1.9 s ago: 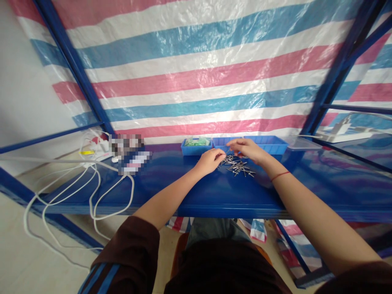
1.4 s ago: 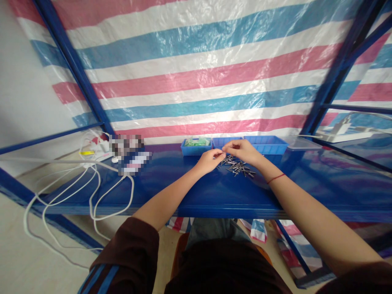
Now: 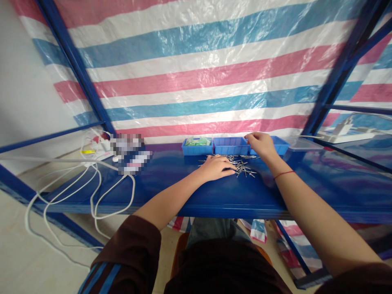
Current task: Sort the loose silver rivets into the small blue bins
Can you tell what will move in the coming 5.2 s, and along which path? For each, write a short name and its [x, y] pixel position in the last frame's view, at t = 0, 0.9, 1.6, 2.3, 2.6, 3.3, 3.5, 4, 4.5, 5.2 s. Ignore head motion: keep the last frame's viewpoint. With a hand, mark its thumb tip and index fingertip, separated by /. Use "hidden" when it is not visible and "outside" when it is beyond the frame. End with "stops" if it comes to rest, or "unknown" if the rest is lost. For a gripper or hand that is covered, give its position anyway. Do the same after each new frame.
silver rivet: hidden [224, 153] [224, 149] [225, 144] [235, 139] [260, 134] hidden hidden hidden hidden
silver rivet: hidden hidden hidden hidden hidden hidden hidden [224, 158] [224, 149] [226, 147]
left hand: [235, 172]/[236, 170] [223, 157]/[228, 153] [223, 148]/[220, 143] [221, 147]/[222, 145] [225, 153]/[225, 149] [232, 169]/[229, 168] [229, 167]/[228, 168] [222, 155]/[221, 158] [223, 148]/[223, 150] [223, 150]/[225, 152]
right hand: [247, 137]/[246, 142] [228, 152]/[226, 153] [223, 152]/[226, 155] [225, 144]/[226, 144] [235, 138]/[236, 142] [257, 137]/[259, 133] [245, 140]/[244, 141] [226, 160]/[229, 163] [224, 150]/[224, 156] [225, 146]/[225, 147]

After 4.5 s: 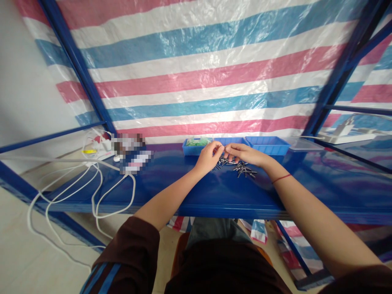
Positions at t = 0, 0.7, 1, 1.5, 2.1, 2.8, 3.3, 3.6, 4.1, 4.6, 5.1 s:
silver rivet: [224, 149] [226, 147] [241, 135] [267, 139] hidden hidden hidden hidden hidden hidden hidden
silver rivet: hidden hidden hidden hidden hidden [225, 150] [225, 151] [225, 146] [251, 136] hidden hidden
left hand: [223, 148]/[223, 150] [224, 151]/[225, 152] [225, 153]/[225, 148] [232, 167]/[233, 163] [235, 170]/[234, 173] [224, 151]/[224, 152] [228, 153]/[227, 155] [224, 150]/[223, 149] [226, 158]/[227, 155] [227, 166]/[229, 164] [226, 164]/[228, 164]
right hand: [225, 150]/[225, 156] [226, 146]/[226, 147] [243, 134]/[243, 135] [264, 142]/[267, 141] [240, 145]/[239, 147] [228, 149]/[224, 147] [224, 150]/[225, 151] [226, 148]/[224, 148] [251, 136]/[250, 137] [244, 137]/[243, 138] [230, 146]/[230, 151]

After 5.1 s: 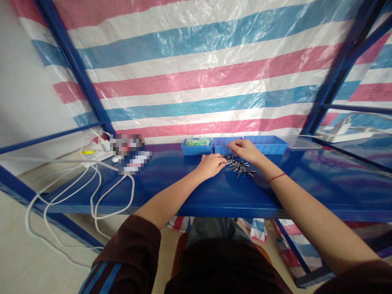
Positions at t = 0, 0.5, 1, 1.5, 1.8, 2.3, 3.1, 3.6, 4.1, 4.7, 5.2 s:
silver rivet: [227, 161] [222, 152] [221, 151] [228, 143] [254, 136] hidden hidden hidden hidden hidden hidden
silver rivet: hidden hidden hidden hidden hidden [220, 156] [222, 148] [221, 147] [244, 136] hidden hidden
left hand: [225, 164]/[227, 163] [223, 155]/[224, 154] [224, 153]/[224, 154] [220, 150]/[217, 145] [216, 159]/[219, 156] [218, 155]/[217, 158] [222, 149]/[224, 152] [220, 148]/[219, 148] [216, 150]/[217, 146] [217, 163]/[216, 165] [217, 162]/[217, 164]
right hand: [229, 146]/[229, 150] [223, 152]/[221, 151] [222, 150]/[222, 151] [229, 142]/[229, 145] [253, 129]/[251, 137] [228, 149]/[228, 149] [222, 146]/[223, 148] [223, 147]/[222, 149] [244, 137]/[244, 140] [238, 142]/[236, 144] [224, 160]/[222, 163]

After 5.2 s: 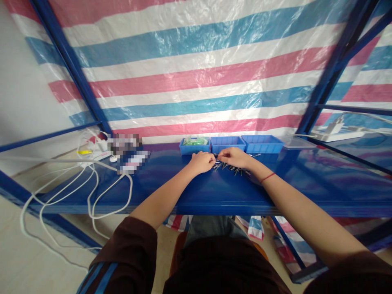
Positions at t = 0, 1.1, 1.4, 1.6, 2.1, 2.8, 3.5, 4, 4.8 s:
silver rivet: [216, 158] [217, 149] [218, 147] [218, 147] [221, 144] [255, 134] hidden hidden hidden
left hand: [214, 161]/[215, 164] [216, 146]/[215, 146] [216, 145]/[215, 145] [216, 145]/[216, 145] [218, 148]/[219, 149] [224, 167]/[224, 165] [221, 154]/[220, 154] [216, 146]/[214, 147] [223, 152]/[223, 152]
right hand: [221, 159]/[219, 162] [218, 153]/[218, 156] [218, 153]/[219, 154] [218, 150]/[219, 150] [220, 144]/[222, 146] [252, 138]/[253, 133] [225, 154]/[221, 152] [220, 154]/[218, 154] [219, 148]/[221, 148]

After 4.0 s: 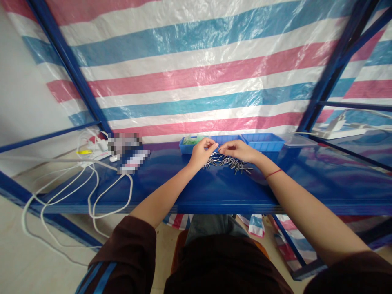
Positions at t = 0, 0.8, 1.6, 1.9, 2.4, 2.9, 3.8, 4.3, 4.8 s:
silver rivet: [219, 148] [220, 146] [244, 135] [251, 133] hidden hidden hidden hidden hidden
silver rivet: hidden hidden hidden hidden hidden [220, 151] [218, 147] [220, 142] [256, 132]
left hand: [216, 145]/[214, 145] [223, 150]/[223, 151] [225, 160]/[224, 153] [227, 166]/[229, 164] [225, 165]/[223, 165] [218, 153]/[218, 155] [217, 145]/[217, 144] [217, 145]/[219, 145] [226, 166]/[226, 160]
right hand: [220, 153]/[218, 153] [219, 146]/[221, 147] [242, 136]/[243, 139] [251, 133]/[249, 136] [238, 136]/[237, 139] [225, 151]/[220, 150] [219, 152]/[218, 151] [222, 144]/[222, 143] [253, 134]/[253, 131]

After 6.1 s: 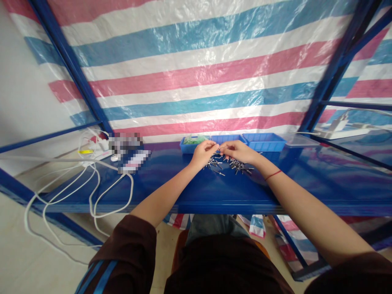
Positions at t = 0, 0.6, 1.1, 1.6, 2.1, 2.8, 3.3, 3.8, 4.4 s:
silver rivet: [219, 148] [220, 145] [232, 134] [262, 131] [248, 134] hidden hidden hidden hidden
silver rivet: [221, 173] [221, 173] [221, 173] [221, 173] [220, 172] [218, 150] [222, 147] [220, 146] [218, 144]
left hand: [219, 146]/[217, 146] [218, 146]/[218, 145] [220, 151]/[220, 147] [230, 173]/[229, 169] [222, 176]/[222, 174] [220, 144]/[218, 147] [222, 149]/[220, 151] [222, 150]/[221, 149] [217, 144]/[216, 142]
right hand: [221, 152]/[220, 153] [223, 146]/[222, 144] [231, 137]/[231, 136] [256, 133]/[259, 129] [245, 135]/[244, 135] [216, 158]/[214, 159] [221, 143]/[223, 145] [219, 145]/[221, 146] [220, 145]/[221, 148]

